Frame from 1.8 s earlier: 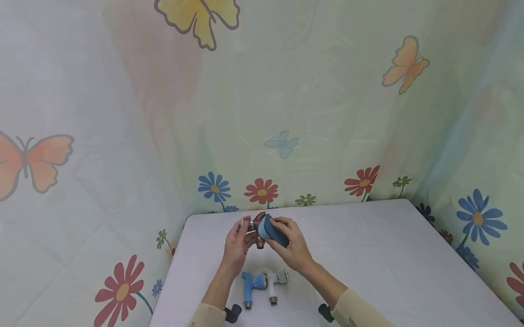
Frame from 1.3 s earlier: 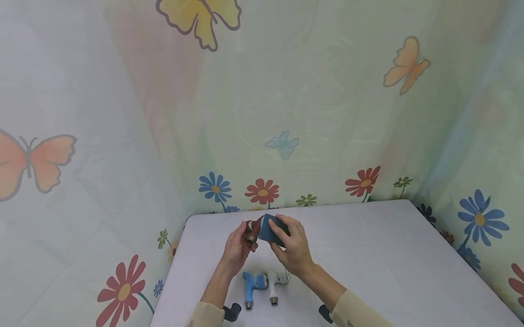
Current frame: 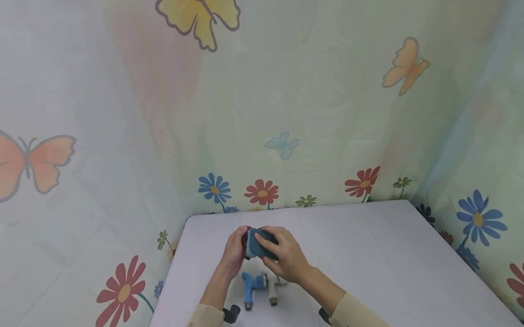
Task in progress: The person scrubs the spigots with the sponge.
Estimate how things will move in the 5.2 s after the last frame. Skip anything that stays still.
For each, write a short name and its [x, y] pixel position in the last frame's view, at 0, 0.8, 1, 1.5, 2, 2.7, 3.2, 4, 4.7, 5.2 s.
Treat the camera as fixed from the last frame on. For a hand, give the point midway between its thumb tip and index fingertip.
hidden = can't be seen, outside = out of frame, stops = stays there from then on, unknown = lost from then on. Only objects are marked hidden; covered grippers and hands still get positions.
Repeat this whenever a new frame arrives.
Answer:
brown spigot: [246, 238] [258, 235] [255, 227] [253, 227] [252, 232] [247, 230] [251, 225] [255, 234] [247, 231] [254, 234]
blue sponge: [260, 243] [277, 227] [277, 227] [271, 233] [277, 232] [268, 236] [262, 245] [277, 233] [273, 231] [271, 234]
right hand: [269, 246] [285, 227] [285, 228] [279, 237] [286, 237] [276, 242] [271, 251] [283, 228] [280, 230] [279, 235]

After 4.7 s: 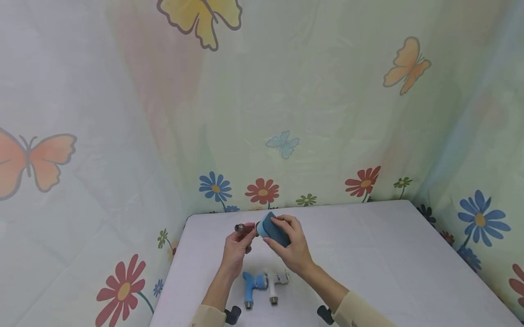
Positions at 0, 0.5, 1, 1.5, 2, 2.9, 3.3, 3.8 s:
brown spigot: [247, 230] [254, 232] [265, 234] [253, 233] [262, 234] [267, 247] [272, 251] [284, 266]
blue sponge: [273, 230] [271, 233] [283, 229] [272, 237] [279, 236] [285, 233] [288, 232] [303, 232]
left hand: [267, 229] [264, 227] [275, 233] [266, 229] [272, 231] [281, 242] [285, 246] [297, 260]
right hand: [280, 229] [279, 233] [289, 226] [279, 238] [288, 229] [295, 223] [299, 222] [314, 225]

